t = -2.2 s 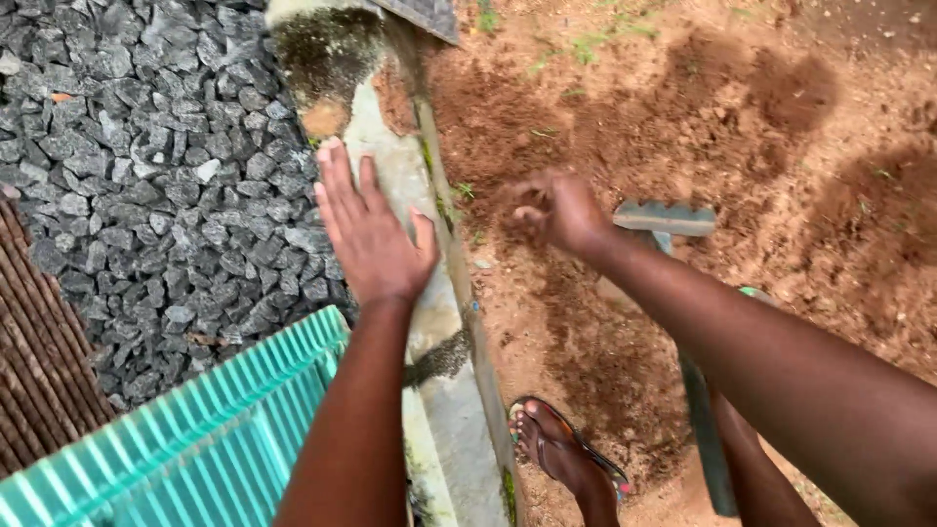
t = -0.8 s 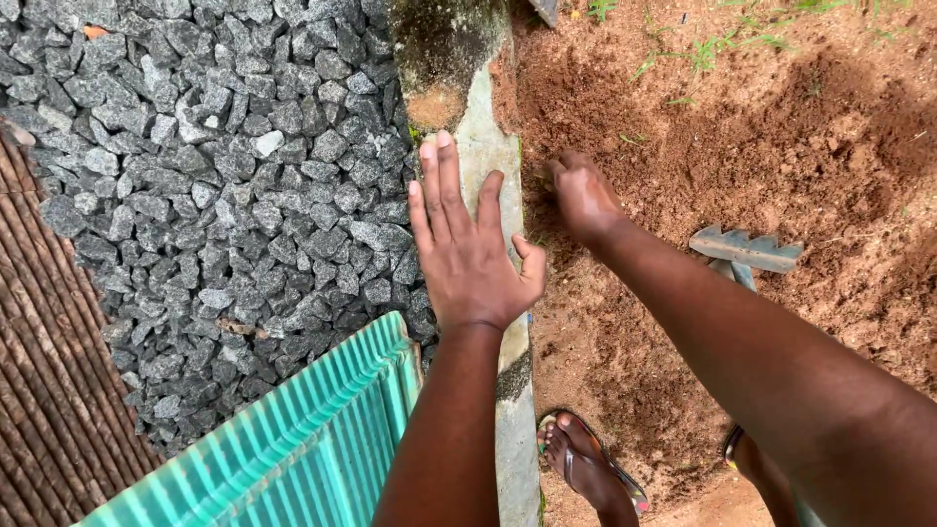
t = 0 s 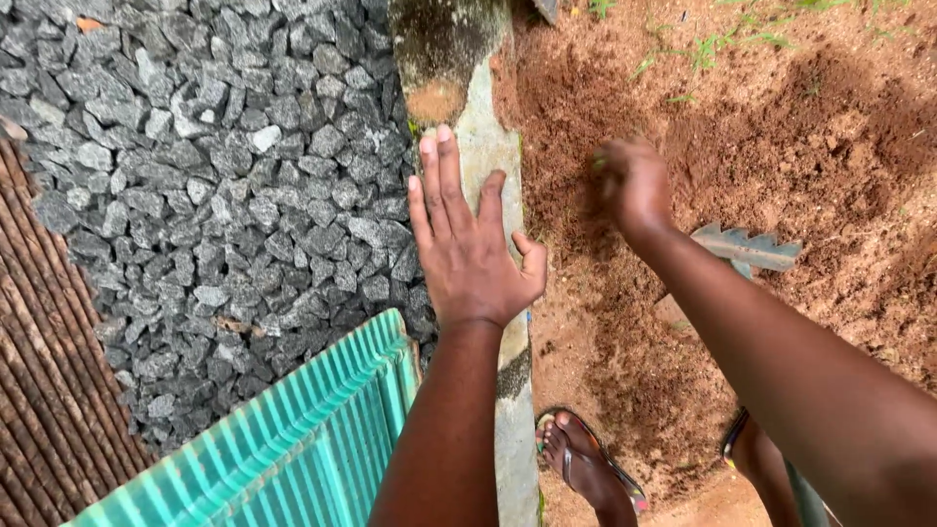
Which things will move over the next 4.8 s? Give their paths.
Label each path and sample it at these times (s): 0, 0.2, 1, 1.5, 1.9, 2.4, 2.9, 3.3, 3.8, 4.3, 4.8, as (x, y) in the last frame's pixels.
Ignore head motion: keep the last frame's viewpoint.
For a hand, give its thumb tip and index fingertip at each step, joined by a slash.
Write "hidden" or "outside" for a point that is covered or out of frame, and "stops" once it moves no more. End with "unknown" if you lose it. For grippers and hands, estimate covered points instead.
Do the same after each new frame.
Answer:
small bunch of green weeds: (599, 164) (556, 176) hidden hidden hidden (537, 220) (543, 206) (668, 144) (633, 208) (617, 201) (599, 193)
right hand: (622, 159)/(602, 156) (569, 178)/(558, 175) (546, 177)/(550, 175) (581, 160)/(566, 170) (548, 239)/(539, 214) (550, 204)/(556, 188) (562, 216)/(562, 203) (685, 154)/(681, 158) (638, 211)/(627, 205) (537, 216)/(533, 212) (614, 181)/(595, 189)

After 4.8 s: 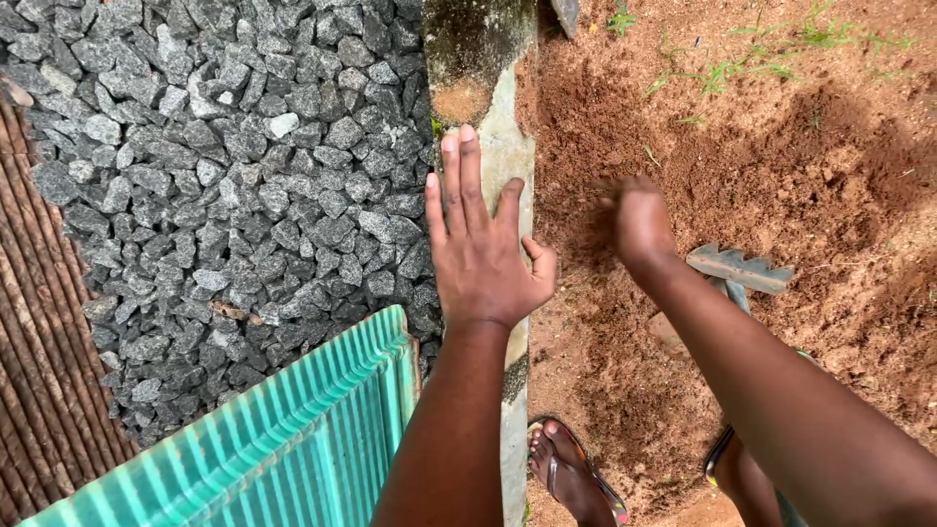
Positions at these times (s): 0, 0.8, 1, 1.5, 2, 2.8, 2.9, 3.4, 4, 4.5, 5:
metal hand hoe with toothed rake head: (738, 297) (738, 297) (738, 297) (738, 297) (738, 297) (738, 297) (738, 297) (738, 297) (738, 297) (738, 297) (737, 344)
small bunch of green weeds: (606, 202) (605, 216) (607, 202) hidden hidden (766, 141) (764, 135) (729, 90) (819, 96) (934, 296) outside
left hand: (524, 237)/(505, 178) (523, 237)/(507, 180) (524, 238)/(508, 180) (524, 242)/(506, 183) (525, 242)/(507, 182) (522, 244)/(506, 191) (524, 243)/(507, 188) (524, 240)/(508, 188) (527, 239)/(512, 186) (549, 265)/(504, 205) (765, 440)/(730, 406)
right hand: (624, 191)/(604, 198) (619, 221)/(602, 213) (616, 202)/(602, 206) (558, 210)/(543, 200) (547, 231)/(537, 200) (730, 141)/(735, 131) (730, 139)/(734, 131) (702, 118)/(712, 104) (789, 127)/(805, 125) (870, 290)/(884, 292) outside

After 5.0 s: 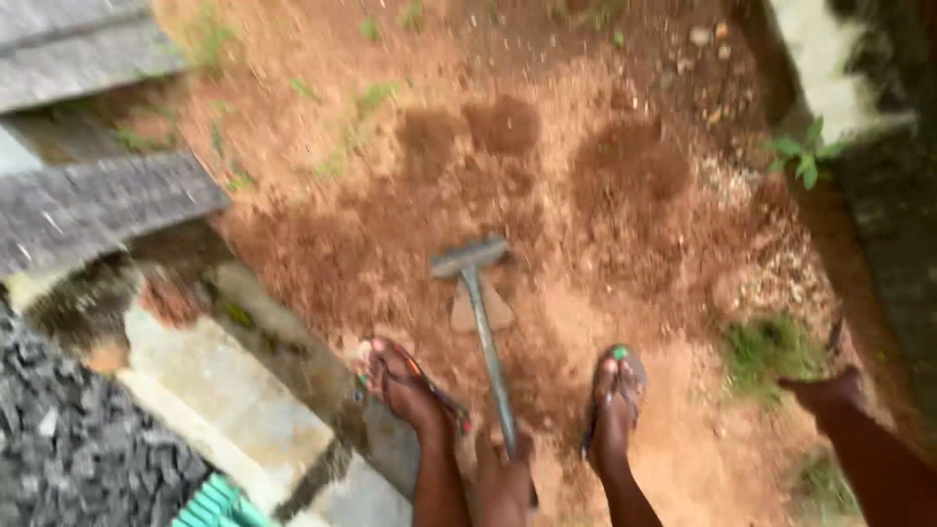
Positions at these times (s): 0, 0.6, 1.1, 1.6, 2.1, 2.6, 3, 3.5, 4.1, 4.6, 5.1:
metal hand hoe with toothed rake head: (482, 322) (483, 322) (475, 240) (486, 233) (490, 224) (433, 86) (349, 14) outside (356, 39) (317, 27) (311, 27)
left hand: (501, 395)/(483, 380) (416, 379)/(406, 378) (360, 362)/(360, 363) (364, 354)/(362, 354) (319, 354)/(335, 355) (304, 347)/(314, 352) (309, 342)/(318, 348) (317, 343)/(327, 351) (315, 344)/(324, 354) (311, 347)/(321, 353) (299, 345)/(318, 354)
right hand: (781, 375)/(836, 364) (564, 292)/(571, 271) (465, 247)/(486, 249) (454, 245)/(481, 248) (483, 266)/(493, 259) (408, 110)/(419, 109) (307, 24)/(321, 14) (291, 16)/(310, 14) (316, 45)/(337, 55) (263, 26)/(283, 40) (269, 55)/(282, 44)

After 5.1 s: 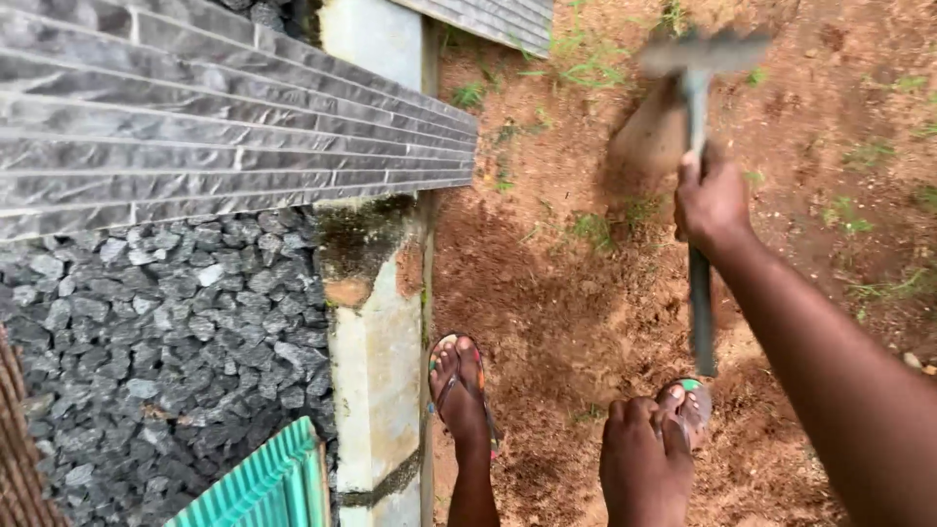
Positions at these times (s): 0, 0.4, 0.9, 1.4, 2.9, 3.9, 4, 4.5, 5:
metal hand hoe with toothed rake head: (697, 135) (650, 179) (638, 148) (746, 199) (639, 375) (640, 362) stops
small tuft of grass and roots: hidden hidden hidden hidden (674, 207) (803, 262) (773, 264) (697, 216) (700, 219)
right hand: (682, 157)/(687, 147) (656, 190)/(661, 175) (628, 201)/(629, 180) (729, 228)/(721, 227) (681, 203)/(677, 206) (789, 262)/(789, 257) (754, 258)/(758, 254) (697, 224)/(698, 226) (708, 225)/(715, 235)

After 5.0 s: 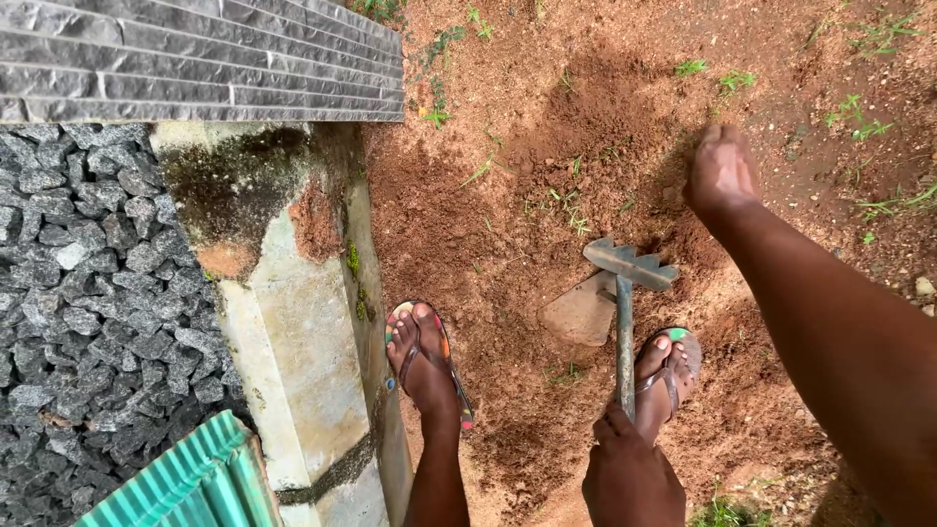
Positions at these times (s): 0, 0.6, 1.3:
small tuft of grass and roots: (687, 154) (691, 158) (746, 138)
right hand: (697, 162)/(705, 173) (677, 165)/(685, 165) (758, 143)/(764, 144)

